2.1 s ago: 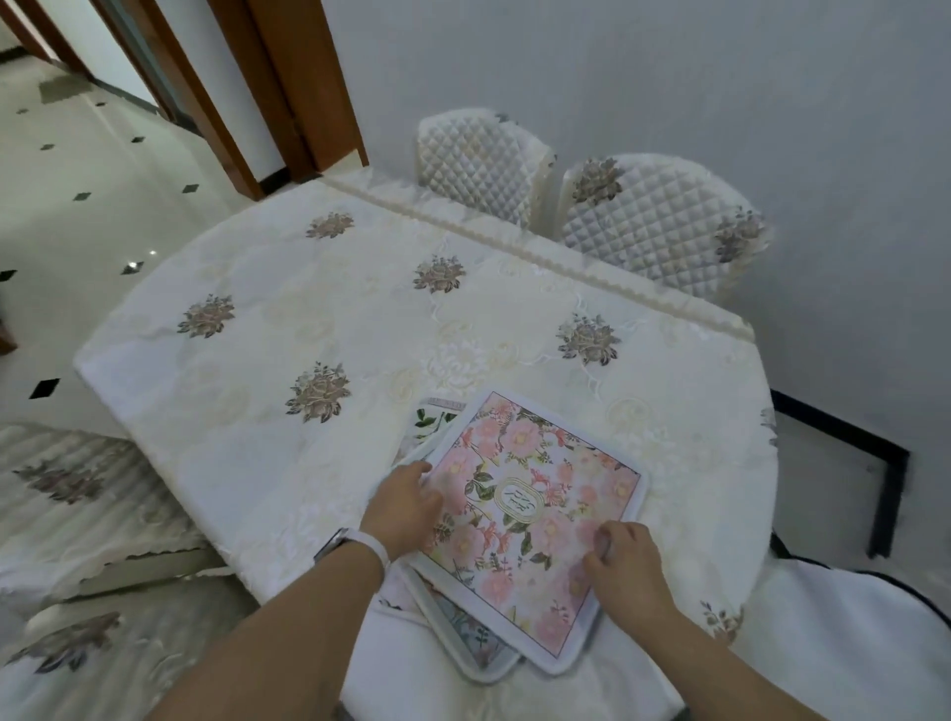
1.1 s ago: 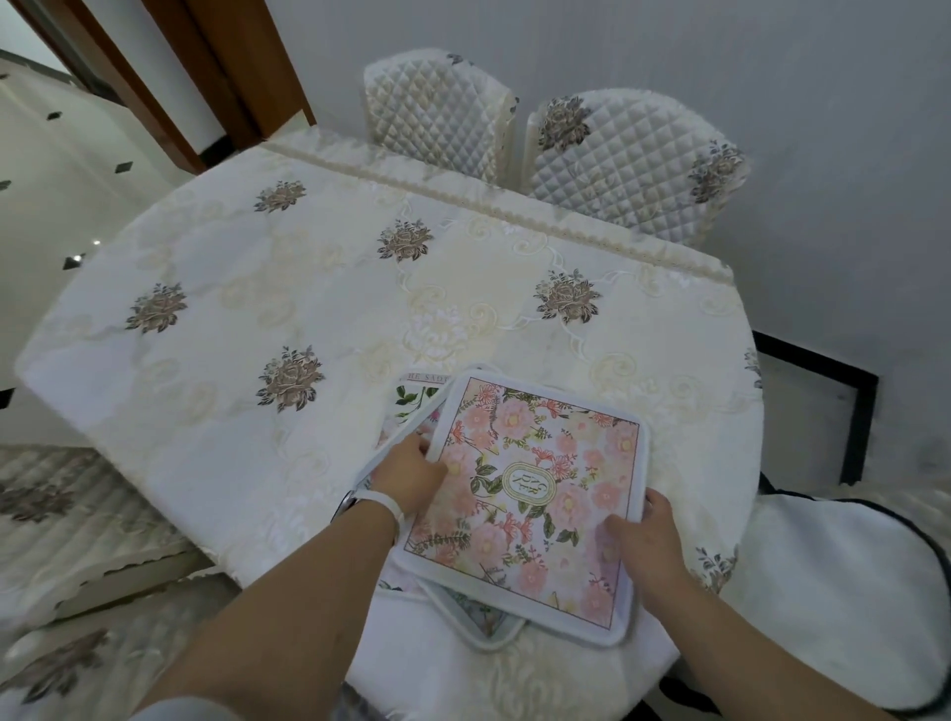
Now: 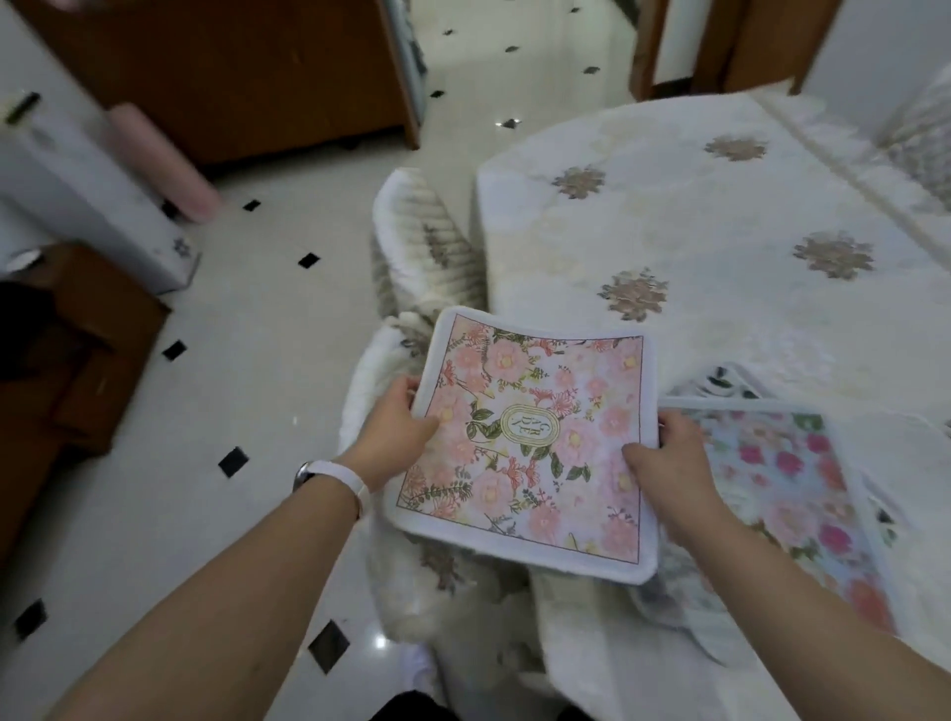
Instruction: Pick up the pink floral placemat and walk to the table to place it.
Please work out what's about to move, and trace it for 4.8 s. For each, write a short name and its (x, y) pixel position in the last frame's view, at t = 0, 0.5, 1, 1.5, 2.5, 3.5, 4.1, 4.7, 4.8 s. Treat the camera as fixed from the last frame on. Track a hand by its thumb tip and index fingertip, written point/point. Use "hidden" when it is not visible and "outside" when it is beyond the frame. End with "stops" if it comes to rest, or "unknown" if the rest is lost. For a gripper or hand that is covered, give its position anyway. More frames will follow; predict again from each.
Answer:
pink floral placemat: (528, 434) (220, 434) (138, 376) (202, 275) (248, 130) (392, 43) (473, 21) outside outside
left hand: (439, 410)/(431, 386) (119, 443)/(109, 424) (41, 399)/(26, 387) (125, 279)/(120, 270) (206, 133)/(201, 124) (357, 35)/(357, 26) (448, 16)/(454, 3) outside outside
right hand: (630, 448)/(635, 418) (297, 416)/(300, 390) (207, 340)/(209, 318) (259, 247)/(260, 236) (276, 114)/(275, 105) (414, 38)/(423, 26) (483, 16)/(495, 2) outside outside

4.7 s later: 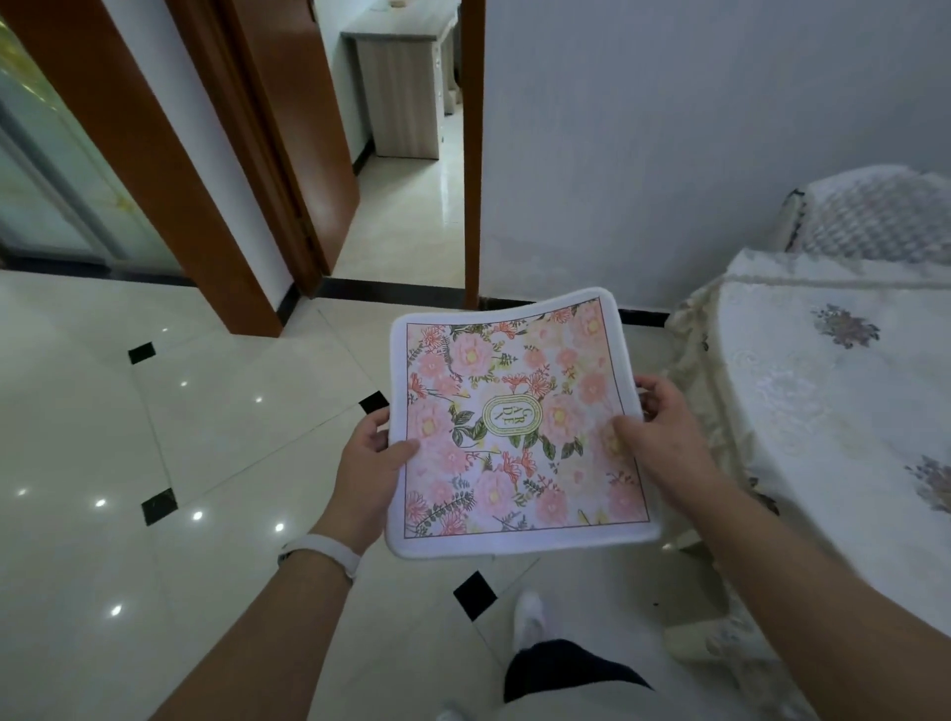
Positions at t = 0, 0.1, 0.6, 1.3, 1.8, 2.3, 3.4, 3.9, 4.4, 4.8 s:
pink floral placemat: (513, 419) (510, 399) (546, 272) (608, 200) (620, 151) (696, 140) (875, 122) (932, 133) outside outside
left hand: (415, 443)/(405, 413) (418, 418)/(409, 392) (473, 282)/(471, 263) (548, 191)/(552, 180) (573, 142)/(579, 129) (650, 130)/(655, 120) (846, 105)/(859, 100) (912, 121)/(927, 121) outside outside
right hand: (616, 416)/(623, 379) (609, 398)/(613, 365) (619, 270)/(623, 252) (670, 213)/(682, 202) (671, 169)/(684, 157) (738, 156)/(757, 150) (901, 142)/(926, 141) (946, 144)/outside outside outside

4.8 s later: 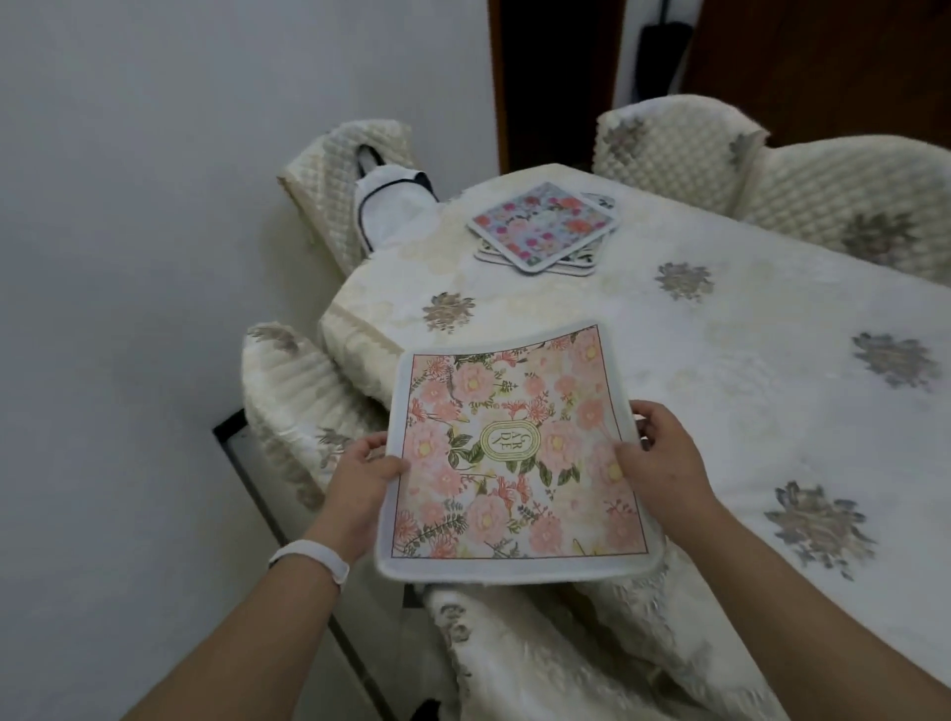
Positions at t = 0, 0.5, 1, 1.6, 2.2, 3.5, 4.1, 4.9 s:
pink floral placemat: (511, 444) (470, 379) (434, 350) (421, 342) (425, 325) (471, 352) (482, 362) (438, 344)
left hand: (405, 465)/(400, 445) (381, 351)/(381, 334) (346, 319)/(349, 305) (337, 316)/(338, 301) (348, 296)/(353, 288) (401, 359)/(406, 353) (423, 310)/(436, 311) (372, 316)/(378, 306)
right hand: (616, 438)/(617, 403) (539, 393)/(546, 367) (476, 355)/(486, 333) (472, 344)/(485, 324) (470, 321)/(482, 306) (447, 389)/(480, 381) (475, 401)/(501, 377) (458, 369)/(478, 355)

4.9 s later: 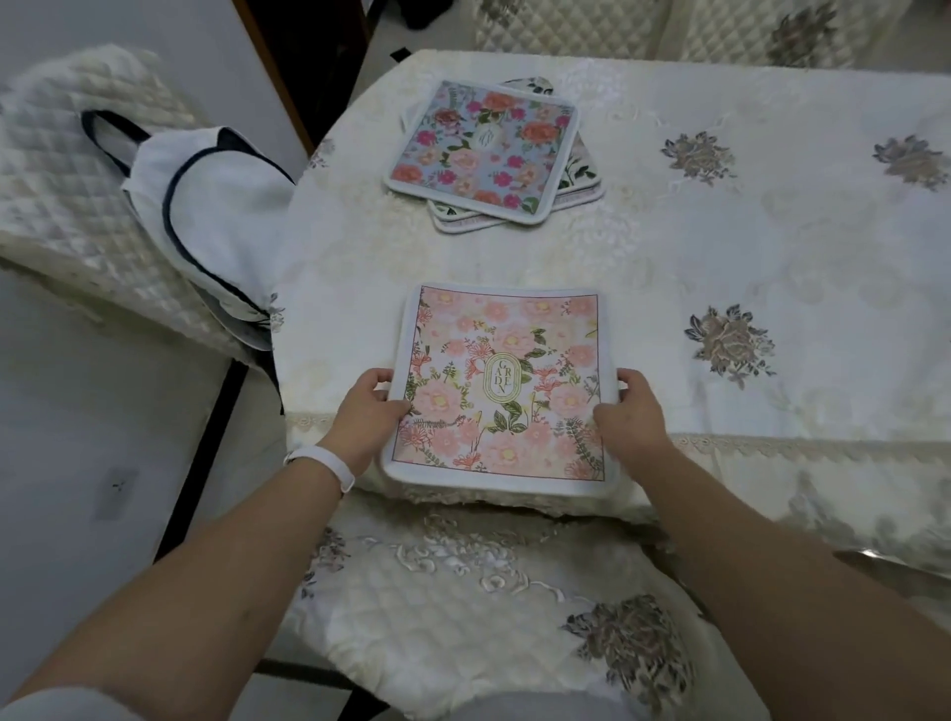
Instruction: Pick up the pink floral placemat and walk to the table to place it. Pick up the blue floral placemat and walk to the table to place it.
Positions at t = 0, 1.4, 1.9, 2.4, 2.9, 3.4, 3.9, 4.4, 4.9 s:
left hand: (406, 402)/(401, 382) (416, 479)/(400, 406) (412, 474)/(403, 412) (406, 447)/(393, 402) (626, 451)/(594, 398) (800, 466)/(749, 400) (870, 448)/(812, 385) outside outside
right hand: (604, 408)/(608, 374) (576, 492)/(602, 434) (578, 487)/(600, 433) (631, 465)/(642, 433) (800, 445)/(790, 392) outside outside outside outside

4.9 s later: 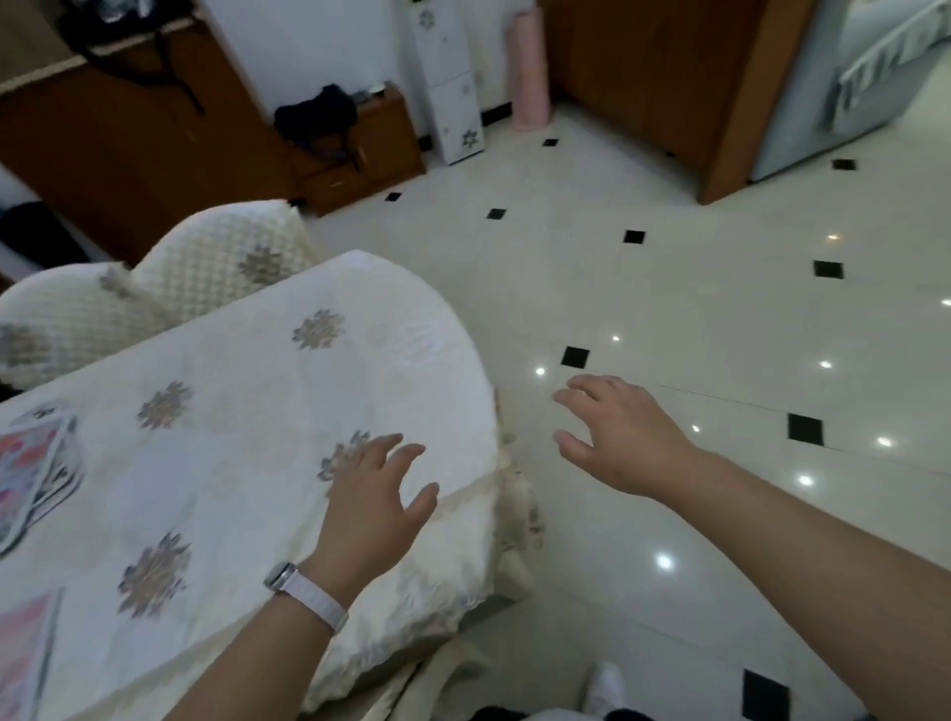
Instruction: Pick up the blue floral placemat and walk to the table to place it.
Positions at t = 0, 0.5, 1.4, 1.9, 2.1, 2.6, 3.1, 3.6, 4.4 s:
left hand: (434, 484)/(420, 451) (526, 335)/(511, 311) (556, 142)/(547, 142) (537, 83)/(519, 88) (498, 89)/(479, 96) (398, 99)/(386, 108) (307, 117)/(291, 128) (243, 127)/(229, 134) (124, 185)/(115, 195)
right hand: (559, 432)/(557, 395) (655, 312)/(654, 288) (623, 123)/(619, 115) (580, 60)/(570, 57) (538, 67)/(527, 66) (426, 69)/(417, 69) (330, 101)/(318, 105) (253, 105)/(240, 111) (125, 159)/(120, 172)

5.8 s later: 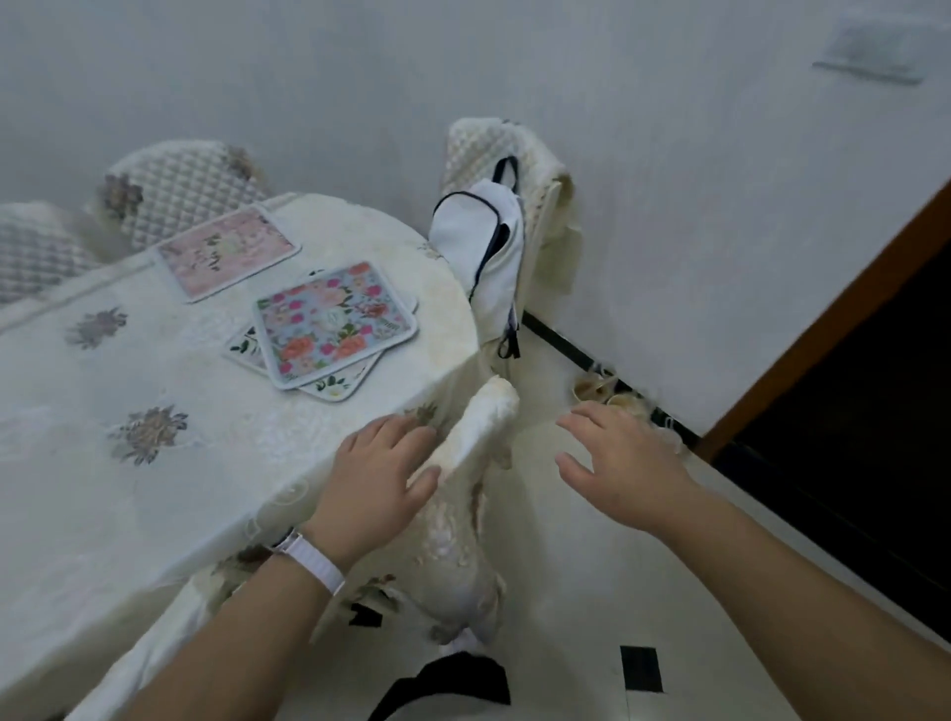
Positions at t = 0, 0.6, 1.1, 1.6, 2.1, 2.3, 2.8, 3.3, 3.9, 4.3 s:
blue floral placemat: (331, 318) (331, 318) (331, 318) (331, 318) (333, 315) (333, 314) (323, 316) (246, 358) (12, 621) outside
left hand: (433, 472)/(429, 443) (309, 397)/(307, 381) (275, 402)/(266, 393) (292, 362)/(282, 361) (289, 340)/(271, 354) (281, 349)/(283, 349) (276, 353)/(273, 348) (200, 436)/(194, 432) outside outside
right hand: (558, 454)/(559, 417) (395, 377)/(396, 358) (359, 362)/(359, 345) (388, 324)/(389, 316) (382, 309)/(386, 292) (383, 299)/(394, 282) (374, 299)/(367, 291) (307, 321)/(294, 311) (116, 503)/(90, 493) outside

